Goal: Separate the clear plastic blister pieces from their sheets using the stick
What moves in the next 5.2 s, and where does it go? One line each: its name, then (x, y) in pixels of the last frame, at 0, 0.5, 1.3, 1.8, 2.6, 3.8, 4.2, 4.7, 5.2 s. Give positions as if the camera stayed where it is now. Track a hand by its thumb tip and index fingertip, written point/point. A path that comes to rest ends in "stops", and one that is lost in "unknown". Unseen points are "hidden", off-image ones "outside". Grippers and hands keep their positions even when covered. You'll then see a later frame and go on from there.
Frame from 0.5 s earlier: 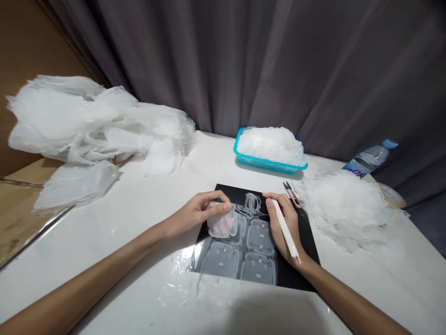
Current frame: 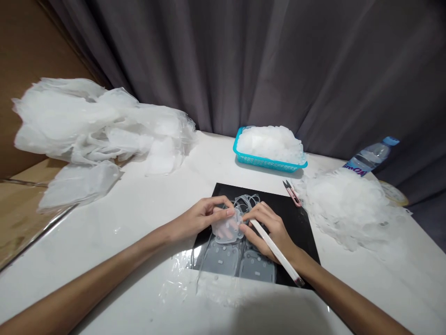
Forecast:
white stick: (275, 250) (292, 230) (280, 150) (306, 241) (296, 243) (291, 246) (288, 251) (292, 259) (292, 259)
clear plastic blister piece: (226, 226) (259, 205) (260, 132) hidden hidden hidden hidden hidden hidden
clear plastic blister sheet: (241, 248) (240, 244) (236, 246) (236, 237) (237, 231) stops
left hand: (237, 211)/(235, 217) (234, 246)/(241, 212) (231, 249)/(237, 211) (233, 230)/(238, 208) (255, 240)/(256, 205) stops
right hand: (243, 225)/(242, 225) (273, 195)/(270, 203) (267, 129)/(266, 134) (275, 222)/(277, 223) (263, 240)/(267, 241) (263, 237)/(261, 238) (263, 240)/(258, 238) (266, 241)/(261, 240) (266, 238)/(266, 244)

